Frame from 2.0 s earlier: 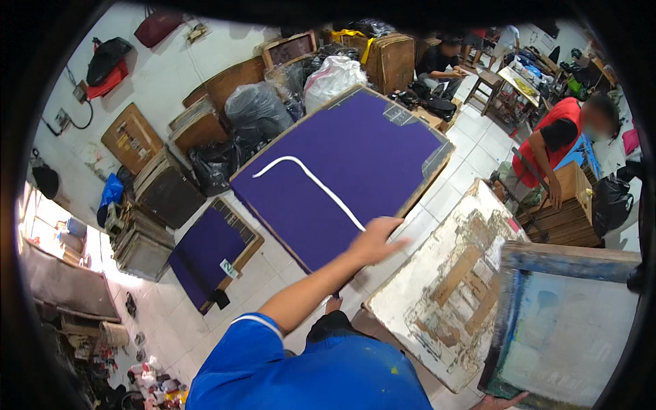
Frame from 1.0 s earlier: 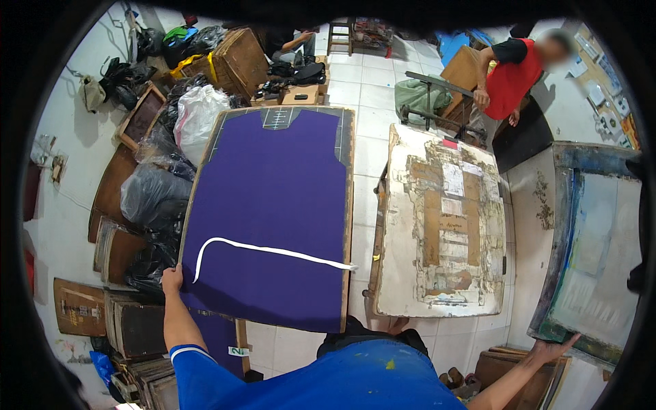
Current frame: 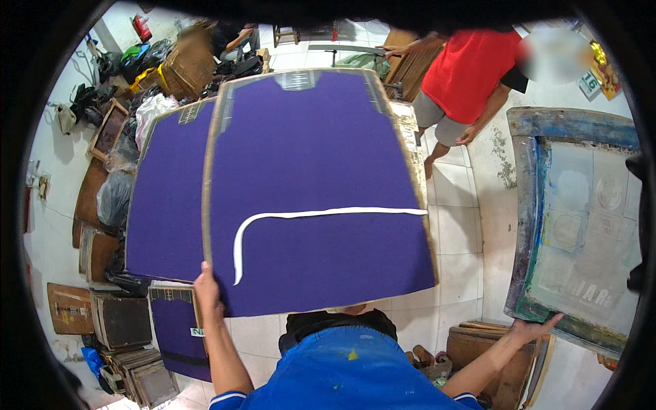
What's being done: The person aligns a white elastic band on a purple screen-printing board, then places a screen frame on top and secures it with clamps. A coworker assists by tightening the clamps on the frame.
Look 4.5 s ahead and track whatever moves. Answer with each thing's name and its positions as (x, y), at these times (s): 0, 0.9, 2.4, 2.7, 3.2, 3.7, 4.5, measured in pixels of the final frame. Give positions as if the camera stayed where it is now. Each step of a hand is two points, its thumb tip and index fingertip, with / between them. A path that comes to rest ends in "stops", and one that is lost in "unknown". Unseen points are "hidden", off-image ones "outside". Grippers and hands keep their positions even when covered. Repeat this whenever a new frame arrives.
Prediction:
wooden screen-printing frame: (579, 225) (580, 232) (410, 131) (343, 160) (316, 165) (327, 167) (341, 97)
purple fabric-covered board with white band: (313, 187) (342, 192) (345, 215) stops
left hand: (202, 262)/(214, 277) (272, 250)/(259, 251) (309, 179)/(300, 163) (278, 215)/(274, 210) (257, 214)/(256, 215) (261, 203)/(256, 203) (285, 172)/(285, 168)
right hand: (562, 316)/(558, 301) (554, 311)/(552, 301) (466, 224)/(466, 220) (424, 205)/(426, 207) (395, 192)/(400, 197) (395, 211)/(398, 212) (478, 175)/(513, 177)

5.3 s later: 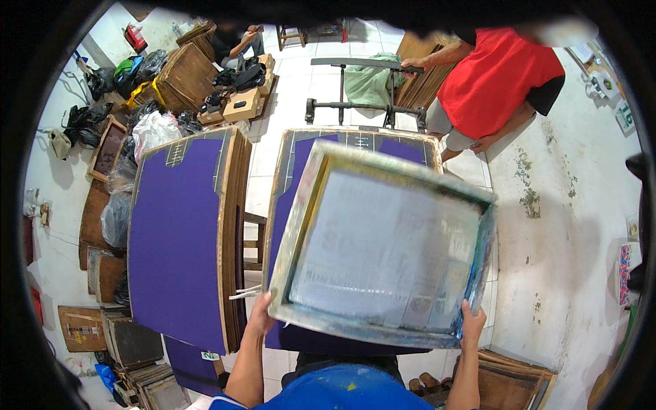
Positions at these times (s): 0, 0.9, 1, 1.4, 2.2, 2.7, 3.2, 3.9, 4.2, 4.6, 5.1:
wooden screen-printing frame: (384, 246) (375, 188) (375, 189) (375, 193) (374, 197) (377, 193) (379, 194) (377, 195) (376, 192) (370, 190) (376, 191)
left hand: (271, 292)/(283, 285) (300, 234)/(284, 216) (301, 236)/(287, 216) (302, 239)/(286, 220) (267, 227)/(267, 231) (297, 237)/(281, 216) (300, 239)/(285, 216) (300, 238)/(286, 217) (303, 239)/(288, 217) stops
right hand: (464, 302)/(465, 303) (452, 216)/(454, 218) (452, 217)/(455, 219) (452, 220)/(454, 223) (465, 245)/(461, 245) (460, 243)/(466, 242) (453, 237)/(468, 231) (412, 211)/(427, 198) (414, 208)/(429, 197) (417, 209)/(429, 198) (464, 239)/(477, 237)

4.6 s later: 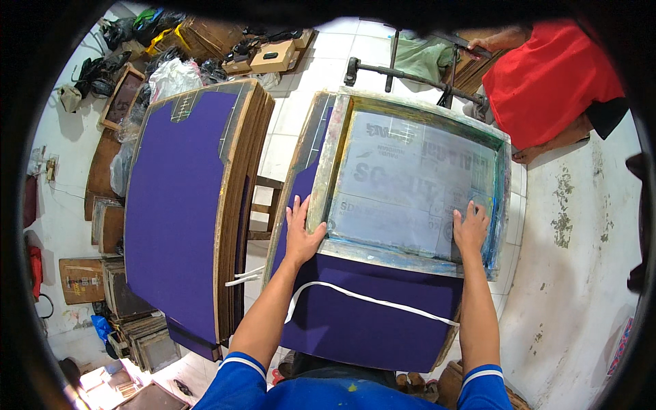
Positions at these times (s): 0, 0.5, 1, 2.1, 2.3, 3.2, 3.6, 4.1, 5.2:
wooden screen-printing frame: (410, 182) (417, 185) (416, 185) (416, 188) (416, 183) (415, 238) (415, 236) (414, 236) (413, 225)
left hand: (324, 226)/(311, 196) (323, 228)/(308, 196) (321, 225)/(308, 194) (304, 237)/(280, 215) (307, 230)/(283, 208) (304, 292)/(282, 265) (302, 298)/(271, 263) (301, 292)/(274, 262) (300, 280)/(272, 250)
right hand: (457, 214)/(472, 204) (497, 261)/(510, 260) (492, 269)/(490, 267) (475, 271)/(463, 274) (477, 265)/(464, 268) (469, 315)/(456, 313) (468, 313)/(455, 310) (466, 313)/(454, 312) (467, 308)/(455, 309)

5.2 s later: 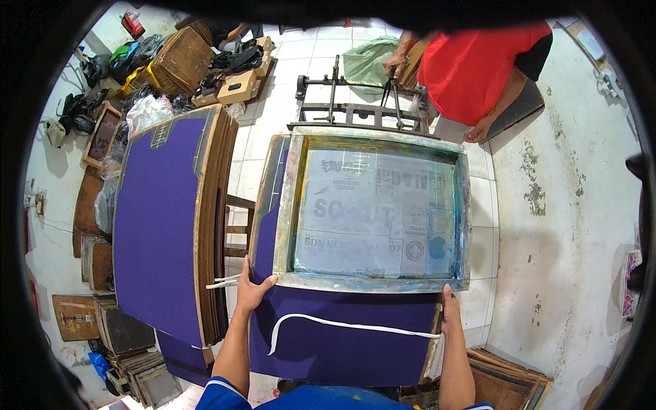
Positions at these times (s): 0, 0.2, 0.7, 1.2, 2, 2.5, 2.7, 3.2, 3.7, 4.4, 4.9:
left hand: (275, 278)/(247, 256) (274, 276)/(246, 254) (275, 275)/(249, 255) (288, 241)/(271, 224) (308, 234)/(263, 226) (291, 240)/(268, 221) stops
right hand: (447, 285)/(437, 291) (447, 285)/(437, 290) (449, 282)/(441, 288) (455, 268)/(479, 266) (460, 254)/(476, 256) stops

